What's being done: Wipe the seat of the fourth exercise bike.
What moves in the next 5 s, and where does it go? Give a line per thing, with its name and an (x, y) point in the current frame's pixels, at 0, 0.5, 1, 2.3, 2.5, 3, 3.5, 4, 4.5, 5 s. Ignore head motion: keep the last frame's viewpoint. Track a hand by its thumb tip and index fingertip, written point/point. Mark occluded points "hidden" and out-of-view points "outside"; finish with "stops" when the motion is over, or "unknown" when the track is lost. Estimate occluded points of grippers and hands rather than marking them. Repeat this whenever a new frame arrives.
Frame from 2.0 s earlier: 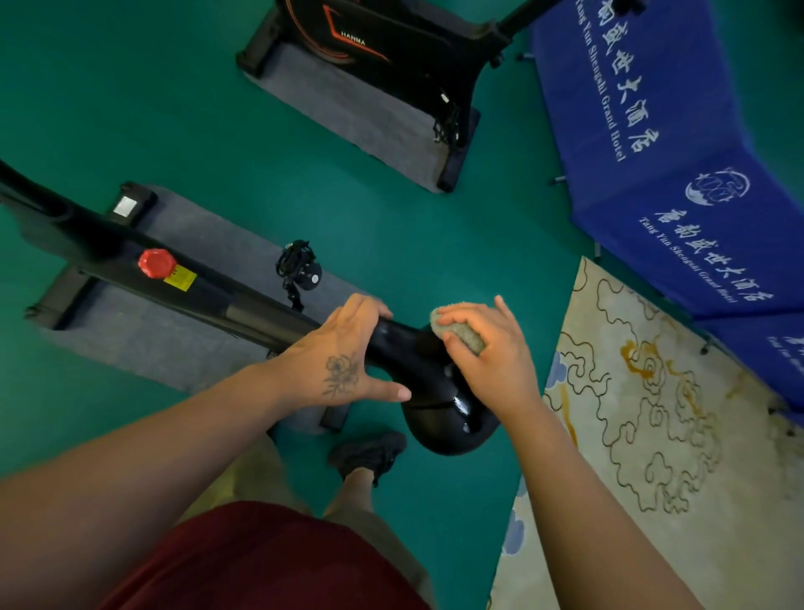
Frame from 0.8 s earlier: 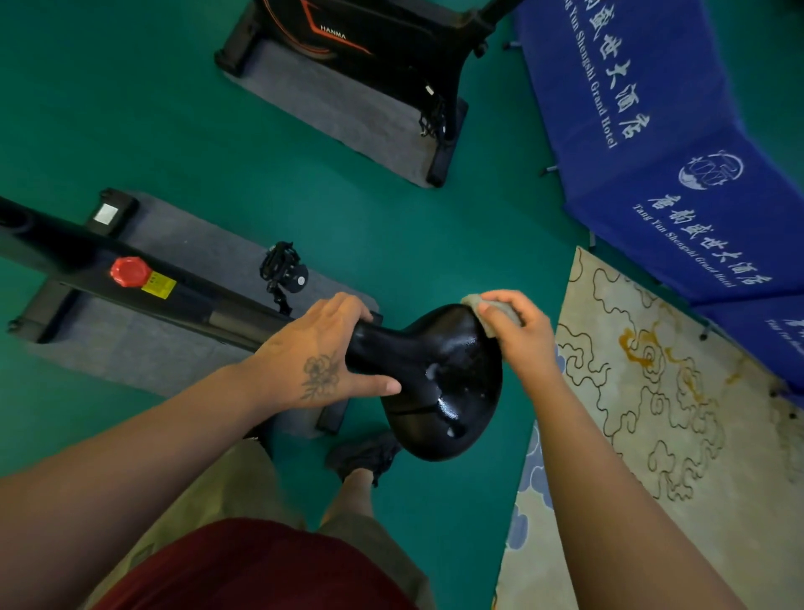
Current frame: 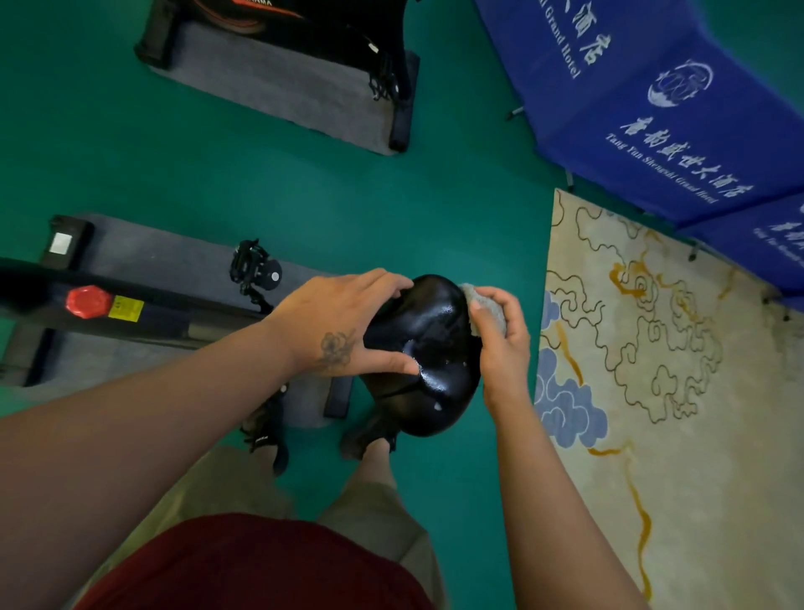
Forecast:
small gray cleaning cloth: (484, 308) (490, 330) (498, 368) (464, 427) (442, 435) (433, 432) (463, 410) (472, 394) (483, 381) (463, 326)
left hand: (417, 364)/(409, 283) (427, 377)/(412, 291) (425, 364)/(408, 294) (425, 360)/(409, 296) (425, 360)/(410, 296) (425, 356)/(408, 296) (430, 365)/(410, 300) (425, 379)/(414, 300) (379, 387)/(409, 297) (383, 386)/(409, 299)
right hand: (474, 305)/(476, 298) (486, 325)/(485, 318) (488, 362)/(502, 354) (450, 423)/(469, 418) (425, 434)/(447, 428) (408, 433)/(430, 428) (443, 411)/(463, 403) (454, 395)/(468, 381) (465, 386)/(481, 367) (441, 342)/(446, 327)

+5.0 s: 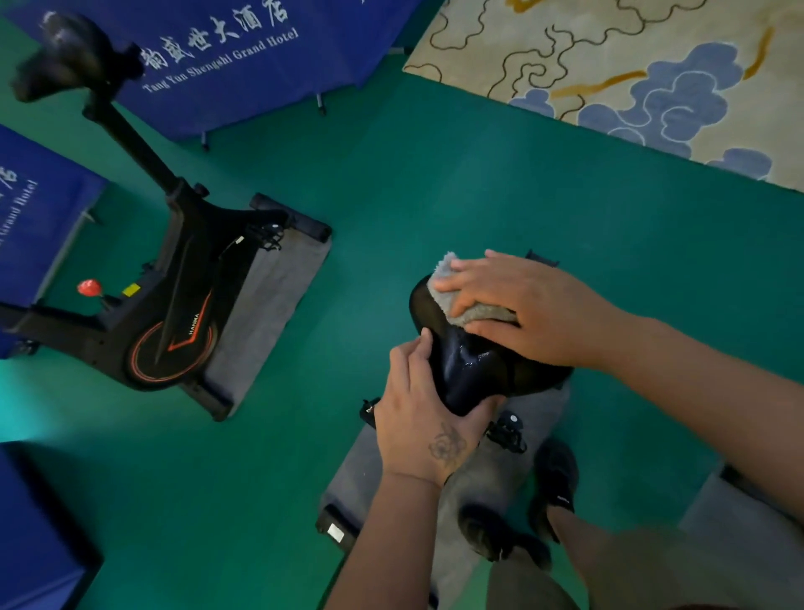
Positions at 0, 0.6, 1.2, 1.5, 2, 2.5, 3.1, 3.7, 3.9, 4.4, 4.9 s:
small gray cleaning cloth: (462, 296) (455, 332) (465, 338) (524, 344) (509, 378) (548, 385) (594, 340) (549, 283) (512, 264) (504, 259) (437, 259)
left hand: (500, 393)/(424, 333) (500, 388)/(428, 333) (499, 396)/(432, 339) (488, 414)/(430, 337) (478, 464)/(433, 362) (478, 454)/(436, 366) (542, 374)/(425, 298) (543, 367)/(422, 297) stops
right hand: (470, 325)/(458, 314) (470, 364)/(463, 356) (478, 367)/(465, 351) (521, 380)/(519, 364) (505, 402)/(502, 373) (534, 397)/(566, 373) (590, 340)/(581, 316) (532, 288)/(521, 269) (497, 270)/(484, 254) (493, 272)/(476, 256) (434, 273)/(421, 267)

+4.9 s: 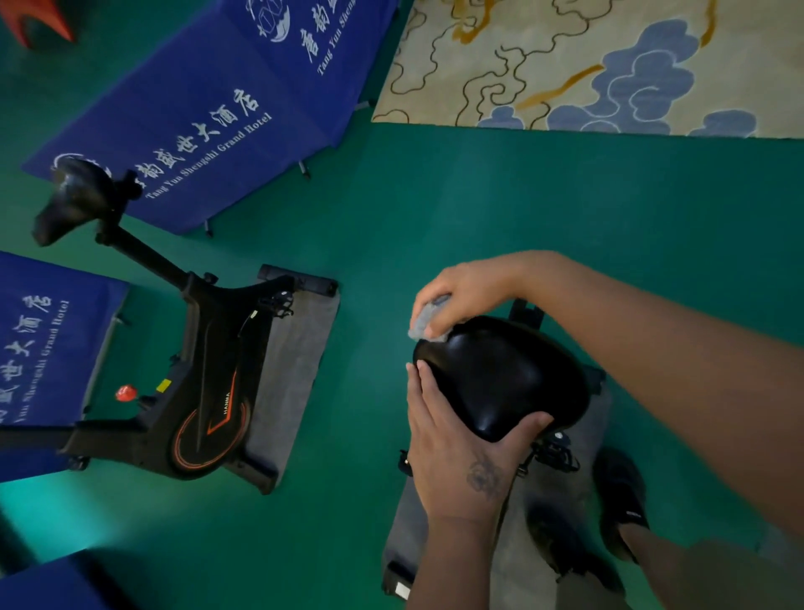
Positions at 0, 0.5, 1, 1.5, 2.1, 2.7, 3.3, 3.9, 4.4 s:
small gray cleaning cloth: (430, 318) (422, 322) (461, 346) (461, 385) (483, 494) (426, 353) (476, 301) (621, 15) outside
left hand: (552, 416)/(419, 357) (548, 418)/(418, 361) (518, 433)/(415, 370) (536, 552)/(412, 498) outside/(439, 591) (498, 519)/(381, 481) (464, 326)/(428, 313) (603, 30)/(565, 42) (480, 6)/(441, 60)
right hand: (430, 333)/(417, 329) (412, 340)/(412, 329) (448, 363)/(434, 331) (486, 405)/(437, 379) (522, 465)/(504, 496) (434, 360)/(429, 345) (499, 322)/(489, 300) outside outside

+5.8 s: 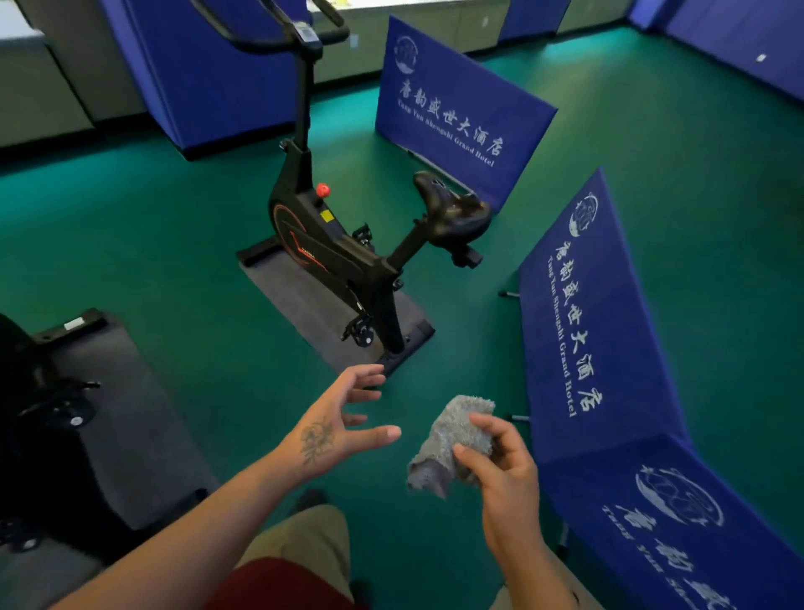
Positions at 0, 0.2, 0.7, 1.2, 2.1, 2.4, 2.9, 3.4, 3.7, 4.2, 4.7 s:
small gray cleaning cloth: (450, 444) (472, 392) (504, 292) (507, 239) (486, 199) (485, 198) (481, 206) (450, 202) (451, 200) (460, 198) (437, 185)
left hand: (400, 429)/(382, 369) (425, 376)/(402, 326) (472, 250)/(447, 228) (468, 228)/(431, 212) (486, 220)/(430, 210) (491, 199)/(429, 210) (494, 213)/(433, 217) (488, 222)/(432, 217) stops
right hand: (455, 453)/(467, 426) (476, 399)/(485, 376) (509, 296)/(511, 273) (512, 242)/(509, 222) (492, 203)/(480, 193) (491, 206)/(476, 188) (485, 209)/(469, 189) (449, 200)/(445, 204) (446, 195)/(450, 200) (462, 196)/(455, 199) (437, 183)/(429, 180)

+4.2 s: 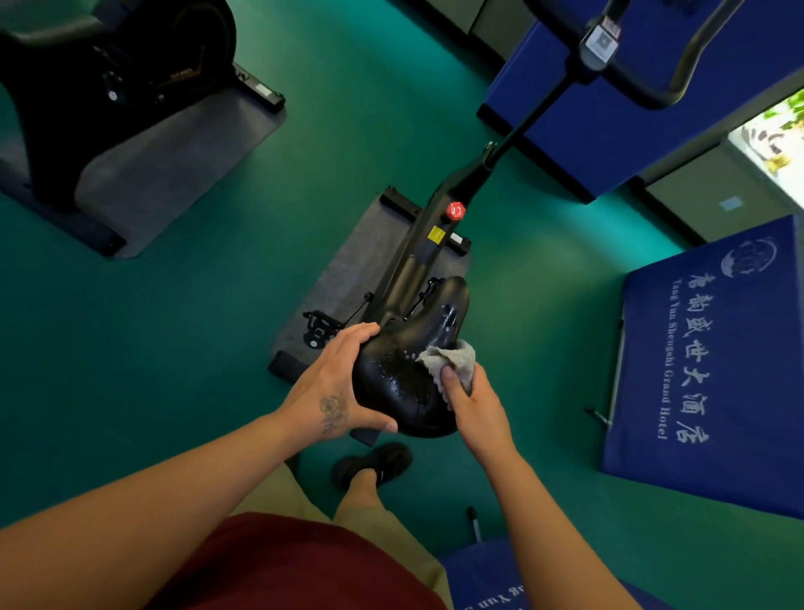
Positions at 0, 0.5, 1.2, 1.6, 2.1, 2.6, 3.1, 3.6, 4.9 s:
small gray cleaning cloth: (448, 367) (452, 319) (444, 338) (456, 296) (448, 311) (447, 297) (464, 312) (440, 314) (402, 339)
left hand: (401, 430)/(378, 325) (401, 429)/(379, 324) (401, 430)/(378, 325) (401, 430)/(378, 325) (400, 431)/(378, 324) (433, 324)/(432, 279) (442, 329)/(464, 312) (434, 329)/(437, 293) (416, 332)/(408, 316)
right hand: (446, 367)/(450, 362) (444, 314)/(462, 305) (443, 324)/(470, 315) (444, 287)/(469, 273) (434, 310)/(463, 281) (444, 326)/(465, 284) (480, 345)/(468, 335) (489, 348)/(464, 342) (483, 342)/(460, 353)

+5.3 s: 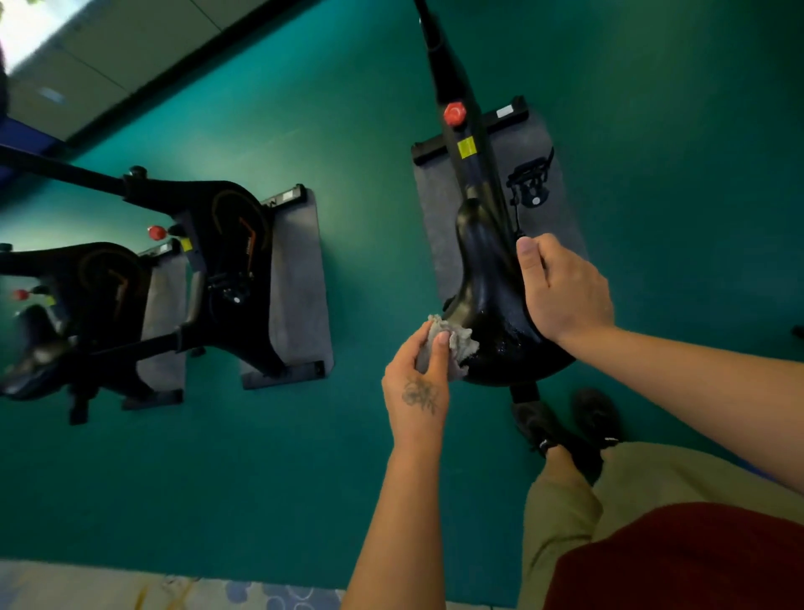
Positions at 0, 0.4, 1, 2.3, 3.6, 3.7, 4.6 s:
small gray cleaning cloth: (451, 345) (465, 347) (489, 341) (498, 346) (533, 320) (536, 326) (551, 331)
left hand: (441, 335)/(434, 323) (462, 350)/(437, 327) (491, 358)/(464, 320) (495, 367)/(482, 319) (548, 337)/(500, 297) (546, 341)/(508, 302) (563, 362)/(499, 300)
right hand: (530, 241)/(532, 264) (530, 240)/(531, 260) (522, 262)/(514, 243) (579, 372)/(549, 269) (577, 362)/(556, 273) (577, 357)/(558, 279) (570, 318)/(570, 314)

